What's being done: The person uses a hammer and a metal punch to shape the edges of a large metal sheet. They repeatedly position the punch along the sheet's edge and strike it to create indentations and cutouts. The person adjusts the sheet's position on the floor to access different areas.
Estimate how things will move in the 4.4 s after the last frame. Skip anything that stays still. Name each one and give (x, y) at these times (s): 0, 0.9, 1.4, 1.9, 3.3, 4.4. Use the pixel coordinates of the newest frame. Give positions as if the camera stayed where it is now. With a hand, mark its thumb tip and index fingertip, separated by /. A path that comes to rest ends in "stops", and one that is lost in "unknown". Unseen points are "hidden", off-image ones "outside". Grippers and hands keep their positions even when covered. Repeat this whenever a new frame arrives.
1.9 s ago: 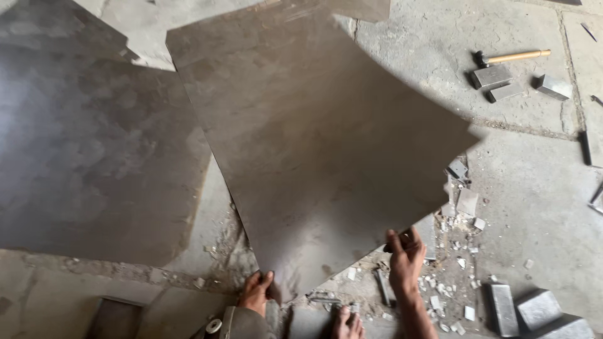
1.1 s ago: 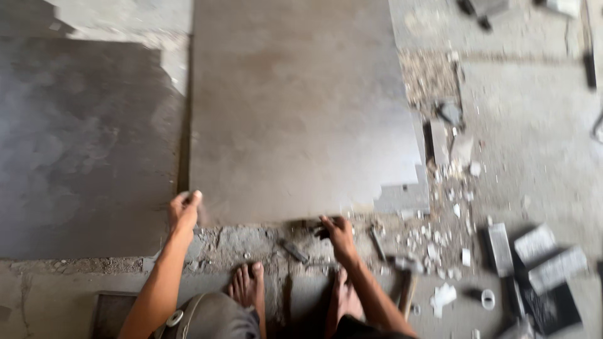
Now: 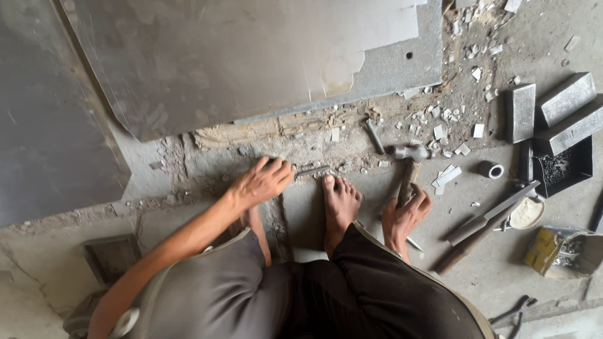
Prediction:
wooden-handled ball-peen hammer: (410, 172) (409, 186) (447, 172) (350, 124) (355, 165) (354, 195)
short flat steel chisel: (290, 168) (304, 70) (308, 72) (304, 77) (296, 121) (280, 153)
left hand: (279, 173)/(288, 165) (312, 78)/(316, 69) (314, 81)/(315, 69) (312, 82)/(316, 69) (302, 120)/(296, 118) (266, 118)/(294, 72)
right hand: (394, 199)/(412, 186) (388, 224)/(401, 202) (414, 221)/(431, 195) (365, 172)/(376, 148) (358, 194)/(359, 191) (310, 99)/(300, 98)

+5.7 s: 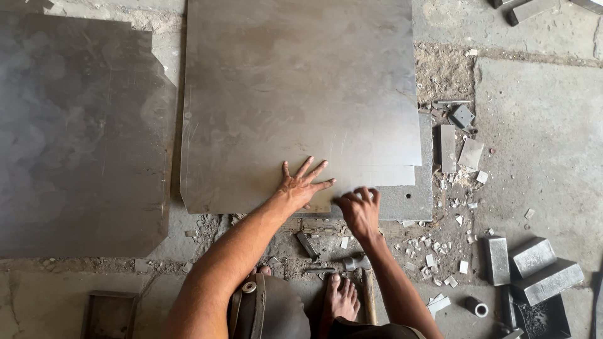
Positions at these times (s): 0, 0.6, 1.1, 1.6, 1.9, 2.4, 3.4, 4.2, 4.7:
wooden-handled ball-peen hammer: (367, 287) (367, 287) (381, 273) (381, 247) (371, 222) (362, 220) (389, 215) (433, 180) (452, 173)
left hand: (304, 208)/(333, 182) (304, 210)/(334, 183) (295, 216)/(322, 188) (281, 208)/(315, 198) (283, 207)/(316, 198) (283, 203)/(317, 195) (280, 208)/(315, 198) (277, 206)/(314, 197) (273, 202)/(312, 195)
right hand: (339, 201)/(334, 202) (343, 204)/(342, 203) (377, 294)/(392, 278) (376, 276)/(389, 255) (371, 245)/(381, 224) (364, 243)/(372, 221) (388, 241)/(399, 219) (428, 201)/(442, 180) (438, 203)/(461, 184)

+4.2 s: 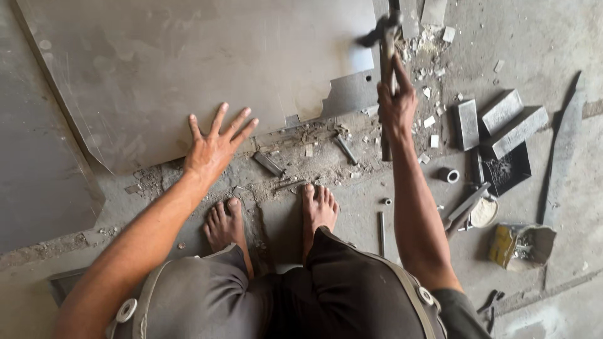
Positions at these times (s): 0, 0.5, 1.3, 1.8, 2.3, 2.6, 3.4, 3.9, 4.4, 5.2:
large notched metal sheet: (198, 71) (198, 71) (198, 71) (198, 71) (198, 71) (198, 71) (198, 71) (194, 55) (181, 52) (181, 52)
wooden-handled ball-peen hammer: (388, 61) (407, 45) (391, 140) (383, 153) stops
long thin metal punch: (383, 234) (383, 234) (383, 234) (383, 234) (383, 234) (383, 234) (257, 169) (168, 123) (154, 107) (166, 86)
left hand: (216, 143)/(255, 120) (208, 139)/(251, 119) (265, 166)/(280, 154) (260, 169)/(276, 158) (249, 171)/(268, 158) (255, 180)/(270, 169) (291, 167)/(293, 155) (189, 116)/(188, 128) (171, 98)/(173, 108) (170, 86)/(175, 80)
right hand: (387, 90)/(400, 59) (395, 90)/(421, 58) (382, 165)/(392, 163) (314, 183)/(311, 170) (307, 181)/(307, 171) (324, 174)/(324, 167) (338, 145)/(334, 148) (298, 100)/(298, 101) (284, 91)/(286, 91) (331, 114)/(330, 107)

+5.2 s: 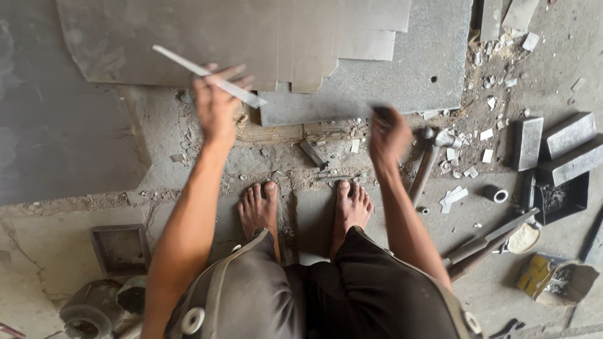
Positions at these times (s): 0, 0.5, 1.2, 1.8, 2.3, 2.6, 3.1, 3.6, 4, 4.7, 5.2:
large notched metal sheet: (231, 40) (231, 40) (231, 40) (231, 40) (231, 40) (231, 40) (231, 40) (238, 52) (243, 57) (259, 58) (251, 60)
wooden-handled ball-peen hammer: (426, 163) (439, 166) (581, 238) (399, 130) (417, 150) (367, 127) (348, 117) (372, 133) (383, 145) (383, 148) (391, 156)
long thin metal punch: (209, 76) (264, 73) (326, 76) (325, 82) (351, 104) (291, 54) (297, 60) (205, 92) (186, 113) (212, 102) (254, 69)
left hand: (213, 76)/(219, 69) (266, 71)/(255, 57) (320, 78)/(316, 87) (313, 86)/(332, 74) (339, 100)/(346, 96) (299, 56)/(299, 50) (303, 63)/(300, 59) (230, 93)/(221, 88) (199, 91)/(199, 101) (228, 94)/(230, 105) (254, 66)/(224, 49)
right hand: (375, 119)/(375, 111) (423, 196)/(433, 193) (464, 243)/(483, 232) (417, 203)/(431, 172) (412, 204)/(439, 172) (372, 171)/(385, 143) (363, 156)/(368, 129) (374, 171)/(387, 145) (379, 185)/(396, 160) (379, 186)/(397, 160) (386, 203)/(407, 171)

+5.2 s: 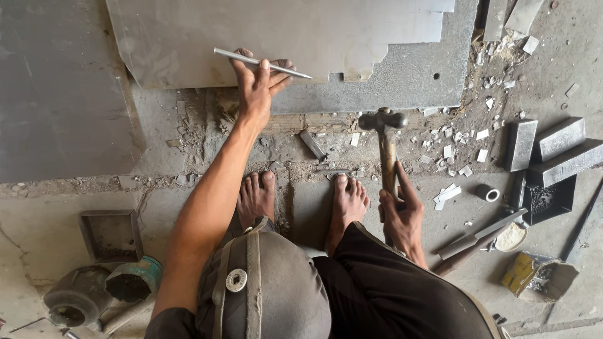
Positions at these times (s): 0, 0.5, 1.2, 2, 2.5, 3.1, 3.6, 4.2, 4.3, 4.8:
large notched metal sheet: (273, 40) (273, 40) (273, 40) (273, 40) (273, 40) (312, 35) (331, 36) stops
wooden-handled ball-peen hammer: (386, 151) (549, 173) (383, 122) (353, 106) (345, 105) (377, 137) (376, 136) (383, 141) (412, 139) (438, 129)
long thin metal punch: (263, 63) (337, 70) (311, 55) (296, 47) (295, 52) (209, 111) (253, 100) (267, 67) (287, 61) (334, 77)
left hand: (263, 60)/(234, 42) (327, 69)/(327, 75) (307, 72)/(319, 63) (302, 51)/(301, 41) (302, 58)/(300, 51) (224, 87)/(216, 95) (265, 92)/(271, 106) (267, 60)/(249, 48) (299, 64)/(295, 58) (331, 79)/(334, 72)
right hand: (382, 193)/(401, 164) (441, 190)/(453, 177) (395, 183)/(411, 143) (362, 149)/(371, 122) (356, 148)/(366, 121) (373, 178)/(389, 152) (374, 177)/(389, 151) (384, 187)/(399, 157) (406, 201)/(426, 173) (430, 193)/(455, 155)

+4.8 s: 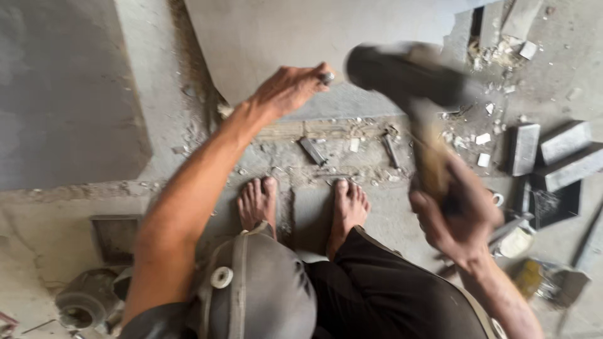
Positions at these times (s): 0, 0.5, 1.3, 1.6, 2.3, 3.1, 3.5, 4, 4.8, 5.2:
large notched metal sheet: (322, 41) (322, 41) (322, 41) (322, 41) (323, 32) (351, 27) (348, 20) stops
wooden-handled ball-peen hammer: (424, 127) (393, 128) (345, 115) (341, 105) (376, 134) (376, 140) (377, 144) (502, 164) (360, 114) (405, 133)
long thin metal punch: (326, 77) (289, 81) (291, 52) (288, 53) (212, 88) (281, 68) (258, 66) (305, 58) (333, 83) (346, 94)
left hand: (323, 79)/(326, 73) (295, 87)/(299, 78) (301, 54)/(296, 51) (299, 54)/(293, 51) (227, 94)/(223, 101) (292, 78)/(277, 84) (260, 59)/(245, 52) (302, 61)/(305, 58) (308, 73)/(320, 67) (338, 97)/(345, 90)
right hand: (419, 192)/(441, 152) (395, 186)/(412, 151) (355, 154)/(364, 127) (353, 147)/(359, 117) (375, 174)/(390, 147) (374, 178)/(390, 151) (374, 182)/(391, 152) (433, 210)/(453, 182) (384, 175)/(394, 133) (401, 187)/(419, 156)

